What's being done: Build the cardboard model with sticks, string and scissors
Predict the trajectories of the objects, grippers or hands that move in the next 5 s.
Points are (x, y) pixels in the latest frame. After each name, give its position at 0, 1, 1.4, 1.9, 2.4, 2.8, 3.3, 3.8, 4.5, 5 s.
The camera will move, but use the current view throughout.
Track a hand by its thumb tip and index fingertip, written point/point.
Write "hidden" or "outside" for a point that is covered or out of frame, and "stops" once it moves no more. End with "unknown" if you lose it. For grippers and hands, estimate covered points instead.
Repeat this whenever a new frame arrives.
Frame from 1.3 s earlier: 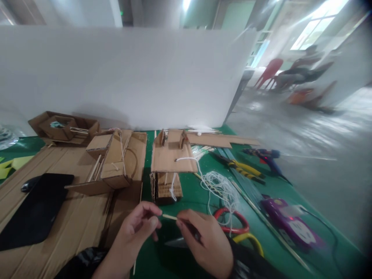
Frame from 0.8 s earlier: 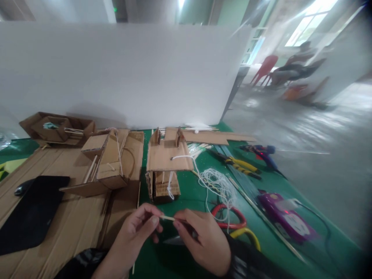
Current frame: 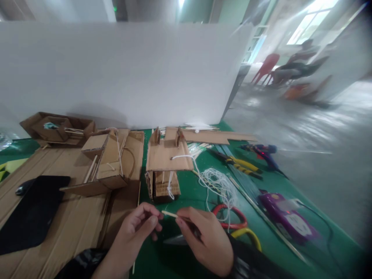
short wooden stick: (171, 215) (180, 222) (187, 212) (185, 210) (180, 215) (176, 216) (178, 225) stops
left hand: (158, 214)/(159, 217) (168, 232)/(176, 225) (164, 225)/(171, 221) (157, 216)/(151, 230) (147, 207)/(143, 229) (157, 225)/(157, 220) (167, 225)/(163, 226) (166, 225)/(163, 226) (168, 227)/(161, 228) (169, 228)/(163, 230)
right hand: (179, 219)/(176, 223) (179, 225)/(175, 228) (180, 214)/(182, 224) (179, 215)/(177, 224) (174, 225)/(178, 230) (175, 221)/(169, 225) (171, 229)/(171, 232) (173, 225)/(171, 233) (177, 230)/(172, 230) (177, 228)/(174, 231)

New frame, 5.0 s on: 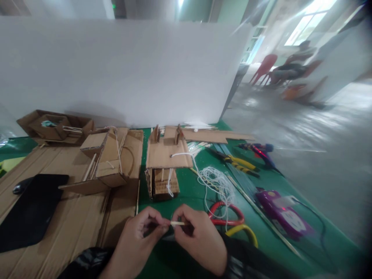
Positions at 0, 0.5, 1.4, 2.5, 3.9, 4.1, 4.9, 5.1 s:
short wooden stick: (178, 223) (185, 217) (176, 216) (173, 239) (173, 254) (173, 254) (172, 248) (171, 247)
left hand: (168, 224)/(162, 226) (165, 222)/(163, 221) (158, 216)/(161, 218) (164, 240)/(164, 243) (173, 270)/(167, 257) (172, 268)/(165, 258) (171, 261)/(163, 251) (171, 259)/(162, 250)
right hand: (176, 224)/(173, 227) (173, 221)/(176, 224) (172, 219)/(171, 222) (177, 240)/(176, 248) (178, 250)/(173, 263) (177, 250)/(175, 263) (176, 248)/(169, 258) (175, 245)/(167, 255)

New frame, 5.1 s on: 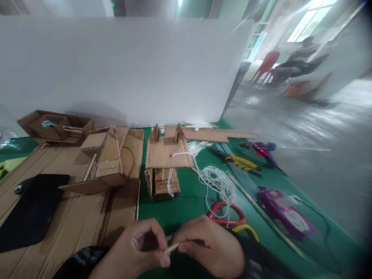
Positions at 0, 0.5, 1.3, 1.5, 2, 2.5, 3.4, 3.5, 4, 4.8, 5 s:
short wooden stick: (171, 248) (171, 243) (169, 236) (169, 237) (169, 234) (168, 232) (180, 217) (180, 210) (176, 218) stops
left hand: (171, 260)/(163, 250) (170, 253)/(161, 246) (169, 244)/(164, 239) (169, 246)/(161, 240) (167, 240)/(160, 238) (169, 238)/(162, 235) (181, 223)/(171, 218) (180, 216)/(172, 212) (175, 223)/(170, 222) (172, 222)/(171, 222) (172, 221)/(171, 222)
right hand: (176, 246)/(168, 256) (175, 241)/(171, 252) (179, 229)/(170, 237) (181, 226)/(169, 237) (182, 225)/(166, 227) (183, 223)/(167, 225) (197, 211)/(181, 210) (195, 204)/(181, 204) (193, 214)/(176, 211) (185, 212)/(175, 214) (186, 214)/(176, 215)

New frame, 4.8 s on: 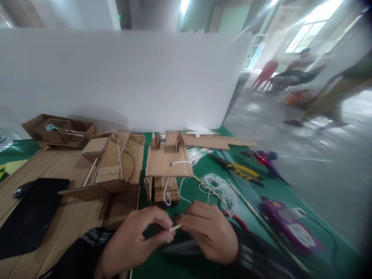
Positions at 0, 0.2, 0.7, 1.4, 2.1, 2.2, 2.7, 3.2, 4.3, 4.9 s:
left hand: (171, 233)/(170, 233) (171, 232)/(171, 233) (173, 234)/(172, 234) (175, 240)/(172, 242) (174, 239)/(171, 244) (173, 239)/(170, 242) (172, 237)/(168, 240) (174, 237)/(169, 240) (174, 239)/(173, 242) (176, 239)/(173, 242)
right hand: (185, 223)/(175, 225) (185, 225)/(175, 226) (186, 226)/(177, 230) (186, 231)/(178, 235) (186, 231)/(180, 238) (186, 230)/(180, 237) (181, 230)/(176, 230) (183, 228)/(179, 232) (185, 228)/(183, 235) (185, 229)/(186, 239)

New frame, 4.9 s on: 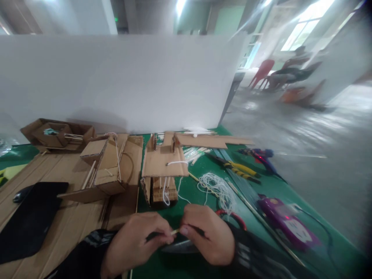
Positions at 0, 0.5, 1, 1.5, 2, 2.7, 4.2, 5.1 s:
left hand: (174, 238)/(171, 241) (173, 234)/(170, 236) (172, 233)/(169, 236) (171, 231)/(168, 236) (170, 230)/(170, 233) (169, 231)/(166, 234) (168, 234)/(169, 239) (168, 236)/(172, 241)
right hand: (182, 228)/(183, 237) (180, 227)/(182, 235) (180, 226)/(179, 231) (180, 225)/(178, 230) (180, 225)/(178, 228) (180, 226)/(177, 229) (180, 226)/(178, 230) (170, 238)/(179, 239)

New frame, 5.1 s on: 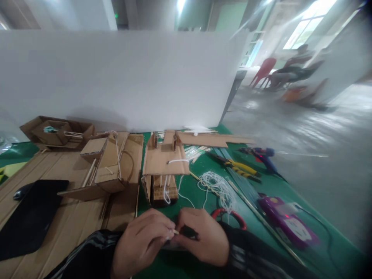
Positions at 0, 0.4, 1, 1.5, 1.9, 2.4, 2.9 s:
short wooden stick: (174, 231) (178, 221) (183, 216) (185, 218) (186, 215) (185, 215) (189, 215)
left hand: (168, 234)/(172, 239) (167, 229)/(169, 236) (171, 225)/(173, 229) (172, 228)/(178, 231) (170, 226)/(171, 217) (168, 219)/(170, 213) (173, 228)/(175, 224)
right hand: (171, 236)/(179, 237) (174, 226)/(177, 230) (174, 230)/(175, 225) (172, 226)/(175, 232) (173, 220)/(174, 231) (170, 223)/(176, 233) (173, 217)/(179, 228)

